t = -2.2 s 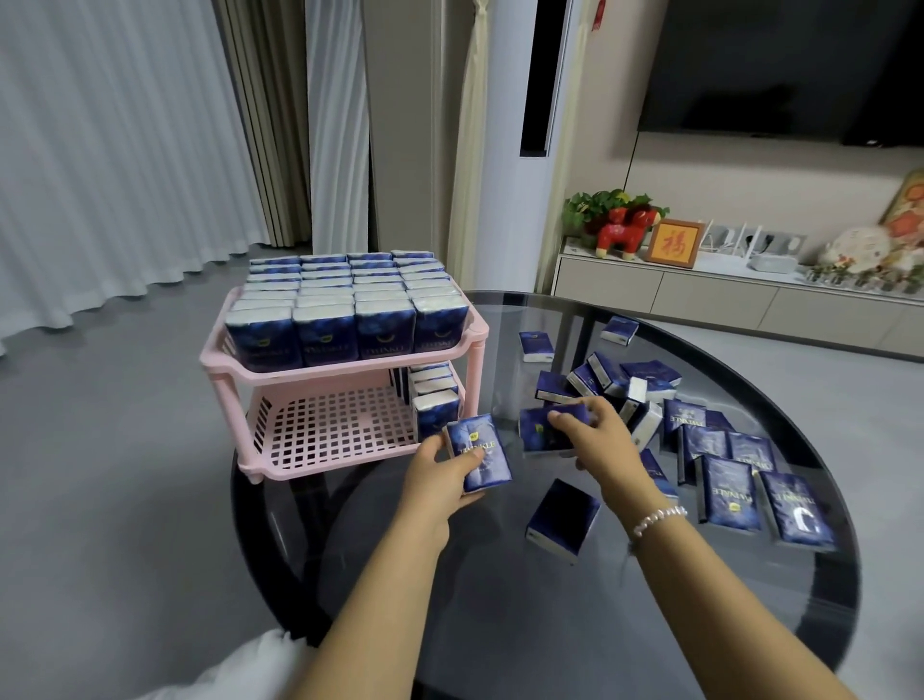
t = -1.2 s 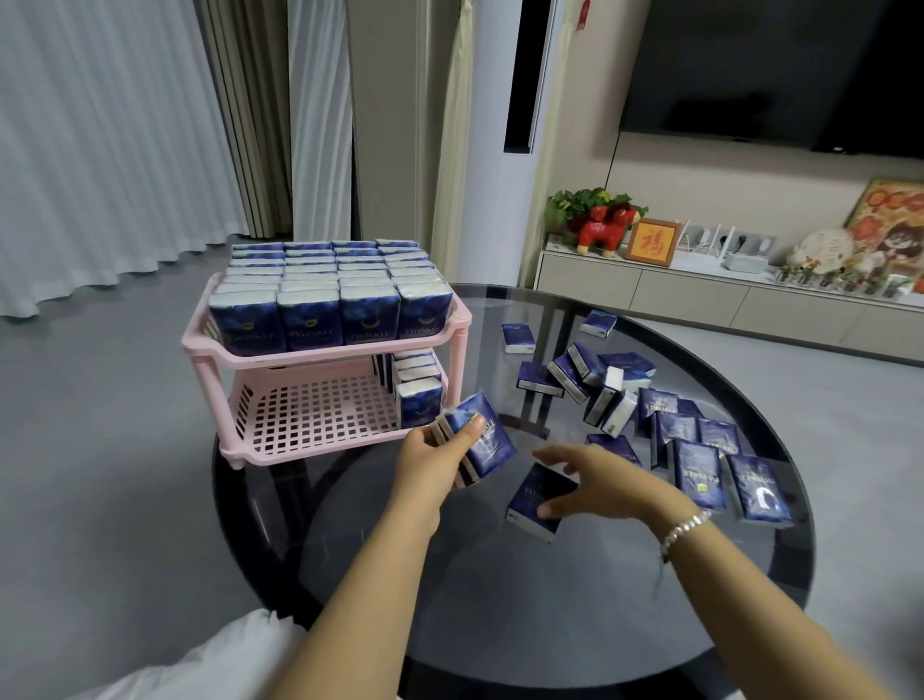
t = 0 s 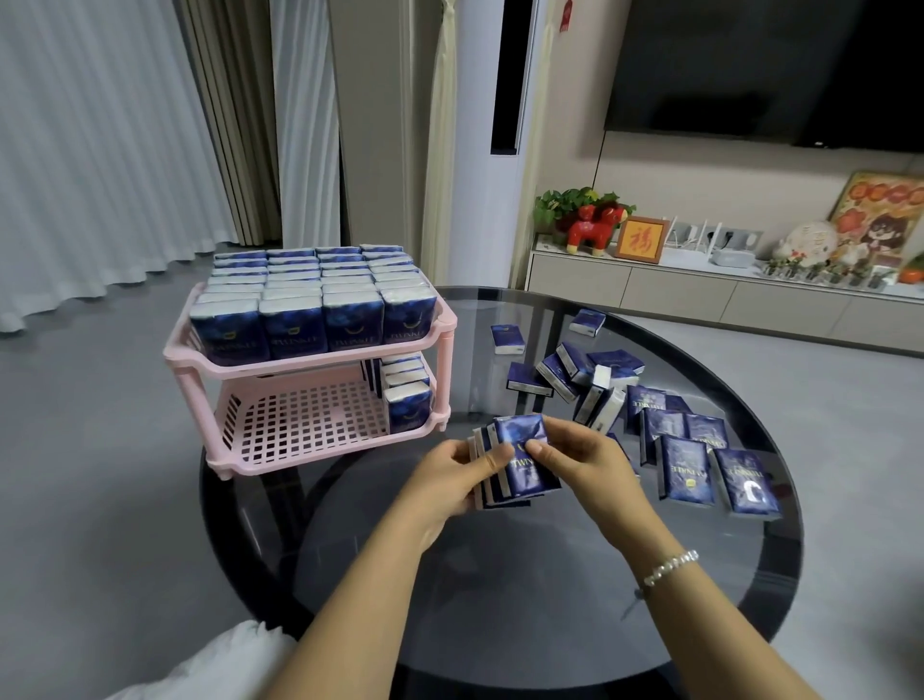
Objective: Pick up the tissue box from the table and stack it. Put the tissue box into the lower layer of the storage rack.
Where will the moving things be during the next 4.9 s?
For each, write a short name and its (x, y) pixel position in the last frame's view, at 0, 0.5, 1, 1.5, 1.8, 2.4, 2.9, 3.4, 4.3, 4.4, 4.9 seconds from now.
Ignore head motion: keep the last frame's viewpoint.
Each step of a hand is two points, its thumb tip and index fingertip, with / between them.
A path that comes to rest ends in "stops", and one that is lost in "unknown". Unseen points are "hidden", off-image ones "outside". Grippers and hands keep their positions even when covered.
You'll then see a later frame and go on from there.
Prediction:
blue tissue pack: (491, 468) (483, 465) (478, 462) (470, 460) (482, 468) (414, 457) (397, 464) (354, 416) (345, 359) (349, 356) hidden
blue tissue pack: (504, 465) (495, 461) (491, 458) (484, 457) (492, 466) (422, 465) (406, 479) (363, 429) (351, 368) (353, 365) (346, 358)
blue tissue pack: (525, 455) (512, 454) (508, 452) (505, 453) (503, 464) (430, 480) (413, 500) (373, 446) (354, 380) (357, 377) (350, 369)
blue tissue pack: (621, 453) (603, 457) (567, 474) (572, 466) (534, 463) (440, 504) (426, 534) (384, 477) (360, 401) (362, 397) (355, 388)
left hand: (523, 445)/(498, 450) (519, 446)/(494, 443) (514, 448)/(489, 439) (512, 449)/(486, 436) (519, 454)/(491, 443) (445, 526)/(408, 447) (441, 560)/(370, 438) (397, 496)/(340, 422) (364, 406)/(314, 359) (370, 404)/(328, 354) (357, 391)/(334, 358)
right hand: (528, 444)/(526, 418) (600, 450)/(614, 445) (562, 492)/(570, 455) (573, 428)/(564, 418) (525, 421)/(523, 398) (445, 512)/(434, 427) (442, 539)/(416, 452) (443, 423)/(454, 395) (436, 408)/(436, 393) stops

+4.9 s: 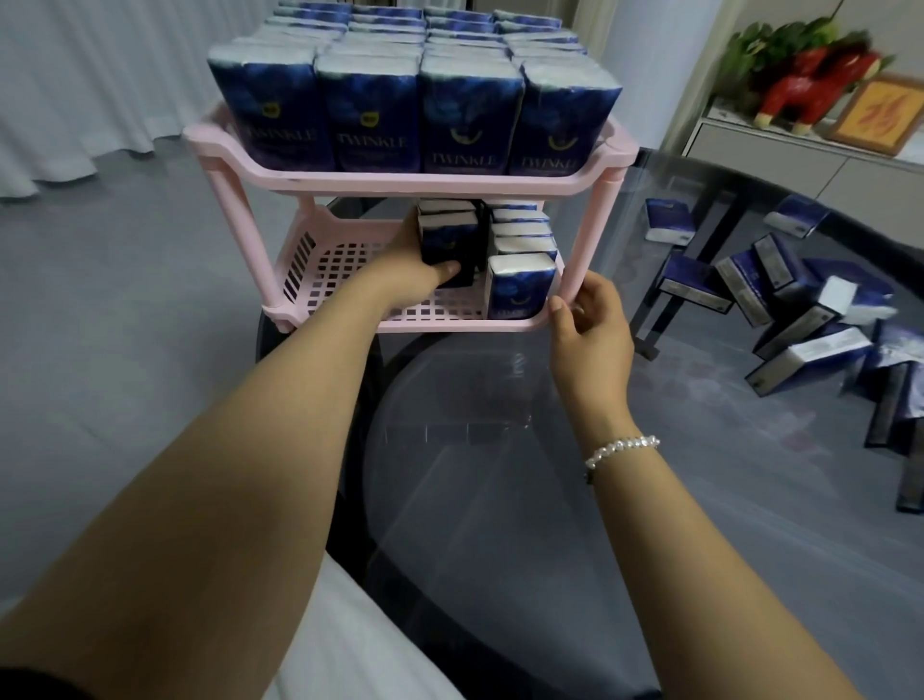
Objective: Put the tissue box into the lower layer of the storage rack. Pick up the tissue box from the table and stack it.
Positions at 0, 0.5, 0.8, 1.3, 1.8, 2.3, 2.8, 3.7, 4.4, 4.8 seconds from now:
blue tissue pack: (808, 361) (808, 361) (808, 361) (808, 361) (811, 353) (729, 354) (673, 350) (754, 377) (733, 386) (706, 371)
blue tissue pack: (808, 316) (808, 316) (808, 316) (808, 316) (808, 316) (808, 316) (812, 330) (791, 384) (758, 388) (731, 373)
blue tissue pack: (895, 354) (895, 354) (895, 354) (895, 354) (895, 354) (895, 354) (895, 354) (895, 354) (879, 351) (820, 339)
left hand: (453, 256)/(431, 206) (458, 263)/(398, 205) (458, 269)/(425, 254) (619, 323)/(603, 314) (826, 370)/(786, 325) (732, 338)/(721, 341) (687, 365)/(675, 346) (808, 373)/(777, 334) (761, 389)/(751, 350) (738, 372)/(716, 333)
right hand: (558, 296)/(561, 274) (558, 296)/(562, 273) (557, 296)/(564, 269) (708, 314)/(701, 290) (905, 375)/(901, 346) (870, 365)/(891, 331) (817, 299)/(836, 303) (840, 338)/(822, 311) (879, 351)/(903, 316) (866, 325)/(883, 314)

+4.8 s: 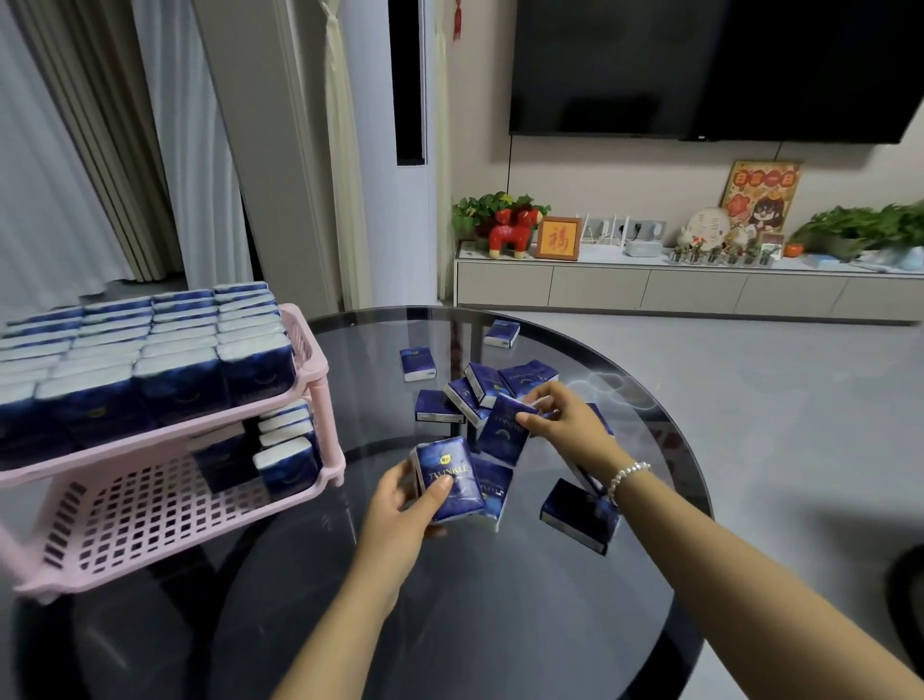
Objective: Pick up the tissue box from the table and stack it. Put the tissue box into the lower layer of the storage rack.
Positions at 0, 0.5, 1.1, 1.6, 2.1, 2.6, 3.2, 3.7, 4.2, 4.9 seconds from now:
blue tissue pack: (435, 483) (402, 477) (306, 517) (294, 531) (198, 466) (219, 437) (219, 443) stops
blue tissue pack: (450, 478) (423, 474) (325, 518) (306, 548) (211, 479) (227, 448) (224, 458) stops
blue tissue pack: (505, 429) (456, 419) (349, 517) (322, 583) (231, 506) (241, 480) (237, 487) (228, 492) stops
blue tissue pack: (489, 488) (489, 488) (489, 488) (489, 488) (489, 488) (489, 488) (489, 488) (489, 488) (484, 491) (448, 502)
blue tissue pack: (580, 515) (580, 515) (580, 515) (580, 515) (580, 515) (580, 515) (580, 515) (580, 515) (565, 501) (535, 519)
left hand: (446, 479)/(432, 455) (418, 472)/(399, 450) (344, 533)/(310, 489) (322, 621)/(283, 510) (225, 523)/(184, 466) (239, 494)/(197, 439) (251, 497)/(197, 424) (313, 510)/(306, 491) (480, 500)/(451, 488) (454, 519)/(427, 475)
right hand: (518, 415)/(524, 405) (472, 422)/(463, 403) (353, 528)/(357, 470) (325, 603)/(302, 513) (299, 461)/(333, 423) (335, 466)/(322, 433) (335, 463)/(325, 429) (380, 486)/(378, 452) (561, 523)/(567, 490) (521, 545)/(554, 493)

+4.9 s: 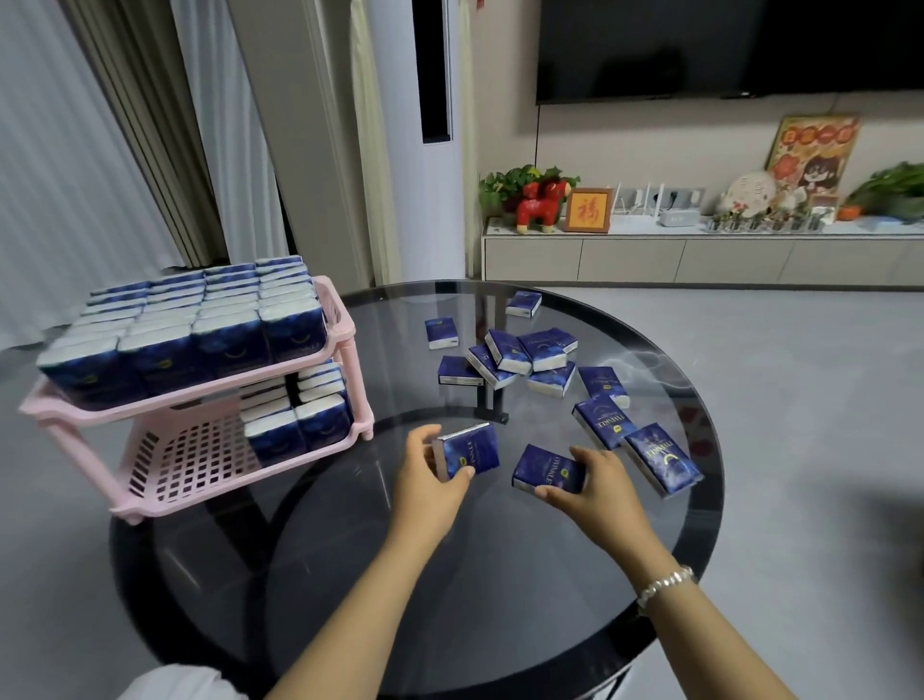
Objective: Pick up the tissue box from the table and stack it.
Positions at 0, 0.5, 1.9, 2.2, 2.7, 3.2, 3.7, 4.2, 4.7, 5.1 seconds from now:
blue tissue pack: (466, 452) (457, 444) (488, 473) (454, 461) (420, 484) (419, 507) (423, 491) (422, 488) (435, 489) (392, 450)
blue tissue pack: (549, 471) (537, 472) (502, 470) (466, 457) (426, 464) (427, 493) (426, 478) (426, 475) (439, 478) (398, 452)
blue tissue pack: (605, 421) (605, 421) (567, 419) (515, 439) (474, 405) (444, 463) (437, 446) (433, 445) (439, 443) (411, 453)
blue tissue pack: (663, 459) (663, 459) (663, 459) (663, 459) (663, 459) (663, 459) (538, 455) (516, 451) (467, 446) (425, 454)
left hand: (471, 465)/(446, 426) (442, 431)/(430, 428) (497, 460)/(478, 433) (462, 447)/(448, 426) (420, 436)/(425, 445) (411, 413)/(439, 449) (426, 432)/(431, 434) (424, 419)/(407, 412) (434, 415)/(426, 401) (427, 458)/(397, 412)
right hand: (532, 489)/(567, 447) (535, 456)/(546, 432) (556, 433)/(572, 401) (509, 461)/(516, 412) (485, 426)/(481, 385) (477, 459)/(433, 430) (523, 456)/(527, 424) (511, 455)/(521, 422) (458, 421)/(453, 388) (423, 453)/(415, 432)

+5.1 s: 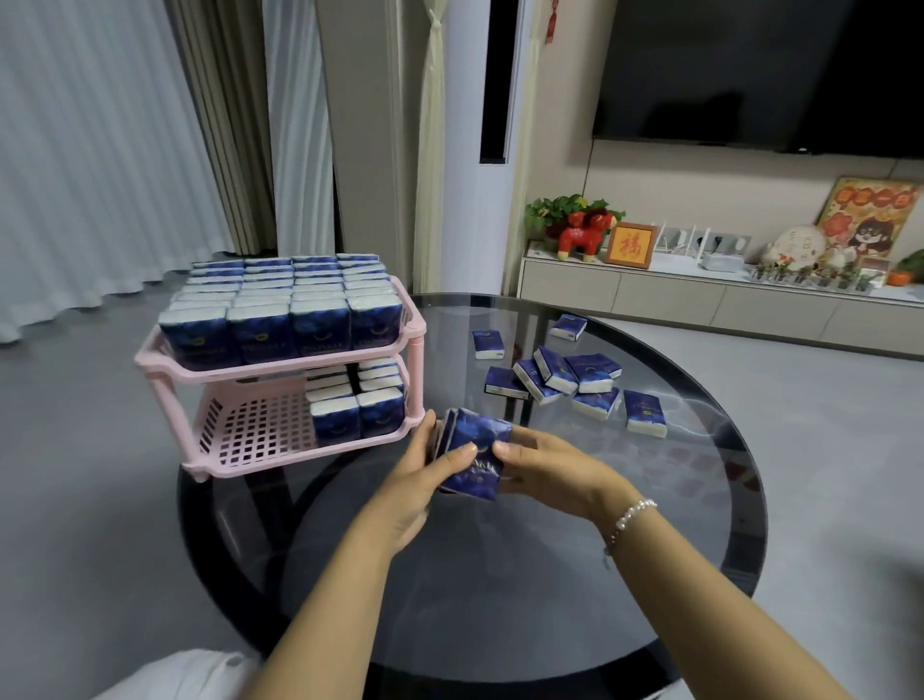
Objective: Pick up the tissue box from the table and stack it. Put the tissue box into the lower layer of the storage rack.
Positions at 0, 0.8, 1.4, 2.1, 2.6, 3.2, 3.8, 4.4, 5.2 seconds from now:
blue tissue pack: (446, 446) (416, 445) (315, 418) hidden hidden hidden hidden hidden hidden
blue tissue pack: (455, 449) (425, 459) (326, 433) hidden hidden hidden hidden hidden hidden
blue tissue pack: (465, 452) (433, 475) (335, 449) hidden hidden hidden hidden hidden hidden
blue tissue pack: (478, 455) (442, 504) (336, 489) (251, 449) (275, 416) (273, 407) (285, 400) (270, 408) (281, 403)
left hand: (488, 456)/(453, 411) (463, 529)/(422, 440) (349, 520)/(317, 422) (234, 468)/(177, 456) (243, 448)/(189, 437) (241, 438)/(190, 438) (243, 440)/(186, 435) (242, 443)/(185, 441) (436, 411)/(418, 397)
right hand: (483, 451)/(469, 432) (457, 517)/(435, 429) (340, 509)/(321, 410) (253, 463)/(240, 374) (270, 423)/(269, 370) (280, 414)/(262, 389) (277, 403)/(291, 362) (264, 406)/(273, 376) (480, 419)/(469, 404)

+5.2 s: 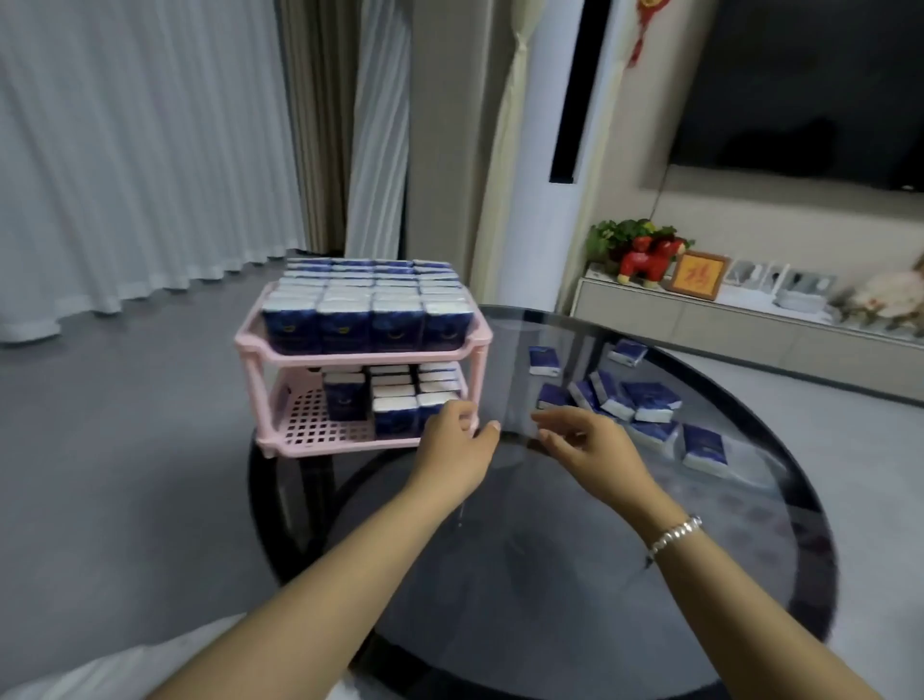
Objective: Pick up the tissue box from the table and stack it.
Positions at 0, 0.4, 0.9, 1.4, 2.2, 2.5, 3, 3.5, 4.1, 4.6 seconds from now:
blue tissue pack: (544, 361) (544, 361) (544, 361) (544, 361) (547, 360) (550, 370) (538, 383) (532, 405) (481, 453) (462, 472)
blue tissue pack: (627, 352) (627, 352) (627, 352) (627, 352) (619, 350) (605, 367) (593, 394) (586, 388) (511, 442) (471, 463)
blue tissue pack: (611, 395) (611, 395) (610, 391) (564, 459) (588, 507) (588, 507) (588, 507) (588, 507) hidden hidden
blue tissue pack: (586, 398) (586, 398) (595, 415) (529, 466) (541, 471) (541, 471) (541, 471) hidden hidden hidden
blue tissue pack: (553, 398) (553, 398) (546, 400) (533, 422) (510, 463) (510, 463) (510, 463) hidden hidden hidden
blue tissue pack: (651, 397) (651, 397) (642, 400) (621, 449) stops
blue tissue pack: (653, 432) (653, 432) (653, 432) (650, 491) stops
blue tissue pack: (705, 449) (705, 449) (705, 449) (694, 493) (684, 483) stops
left hand: (494, 418)/(477, 404) (582, 390)/(567, 380) (615, 384)/(601, 367) (590, 416)/(570, 405) (572, 375)/(558, 362) (557, 378)/(553, 372) (548, 399)/(533, 365) (527, 400)/(519, 397) (478, 441)/(489, 432) (474, 458)/(475, 446)
right hand: (537, 432)/(526, 415) (662, 414)/(674, 391) (636, 384)/(640, 380) (620, 408)/(617, 402) (607, 363)/(617, 346) (600, 373)/(600, 369) (583, 401)/(604, 368) (582, 378)/(592, 363) (511, 426)/(514, 418) (489, 436)/(475, 420)

